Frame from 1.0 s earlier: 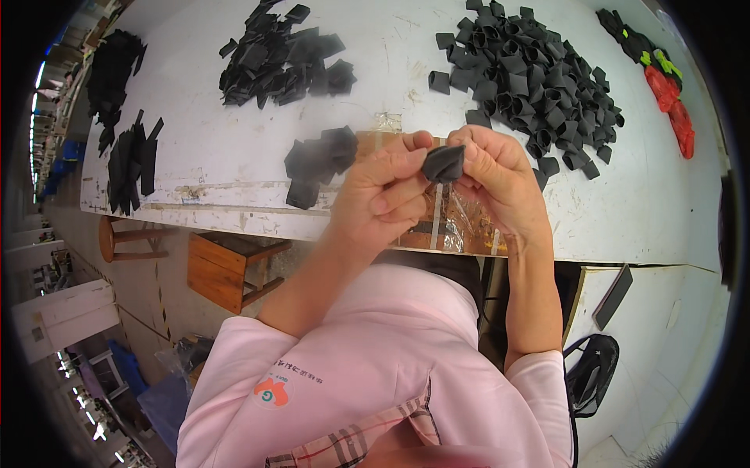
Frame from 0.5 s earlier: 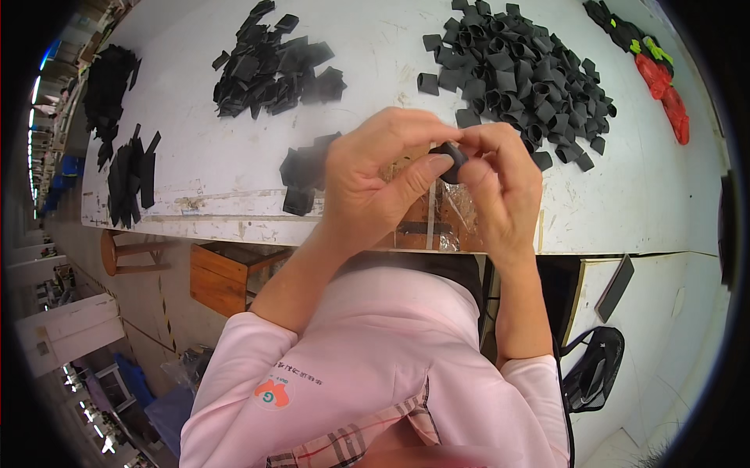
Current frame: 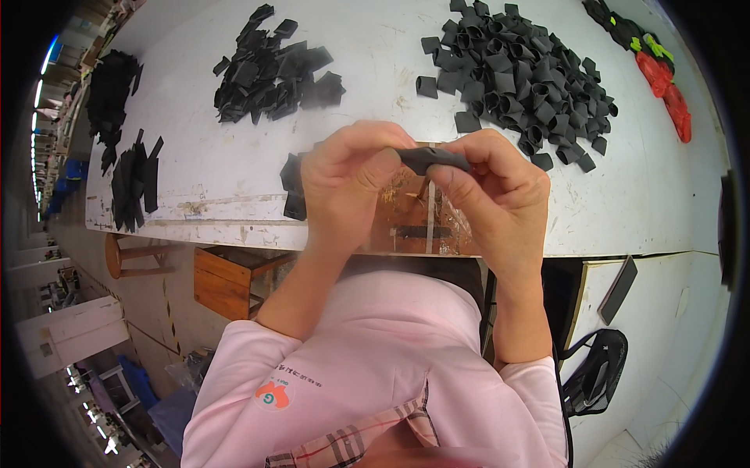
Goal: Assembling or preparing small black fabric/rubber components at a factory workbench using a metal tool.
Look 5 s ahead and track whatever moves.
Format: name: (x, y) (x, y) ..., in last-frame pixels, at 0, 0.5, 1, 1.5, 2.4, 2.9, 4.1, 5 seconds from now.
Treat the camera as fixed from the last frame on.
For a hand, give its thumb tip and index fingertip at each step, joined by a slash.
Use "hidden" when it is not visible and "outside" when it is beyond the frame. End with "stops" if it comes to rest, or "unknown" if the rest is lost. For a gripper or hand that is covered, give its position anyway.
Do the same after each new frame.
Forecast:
small black fabric sleeve: (430, 159) (418, 155) (416, 154) (428, 159) (440, 156) (423, 163) (441, 154) hidden
left hand: (394, 155)/(400, 138) (402, 160)/(405, 146) (394, 155)/(397, 138) (420, 155)/(426, 140) (424, 156)/(433, 142) (417, 157)/(427, 142) (368, 158)/(365, 148) (287, 156)/(282, 149)
right hand: (429, 181)/(442, 158) (434, 172)/(437, 158) (445, 166)/(449, 153) (446, 175)/(450, 161) (436, 170)/(438, 158) (435, 174)/(440, 165) (470, 152)/(472, 144) (391, 235)/(397, 234)

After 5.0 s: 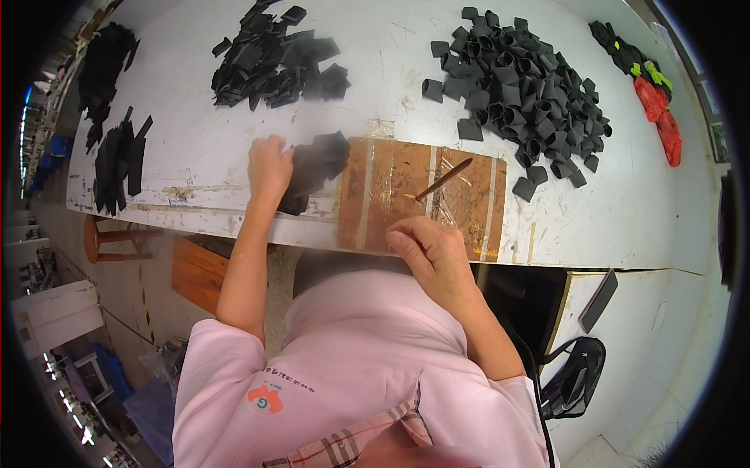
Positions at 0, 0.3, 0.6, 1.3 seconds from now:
left hand: (284, 146)/(279, 138) (287, 149)/(280, 147) (287, 149)/(282, 148) (274, 158)/(269, 148)
right hand: (393, 237)/(399, 236) (393, 239)/(397, 237) (397, 238)/(401, 237) (517, 104)/(523, 103)

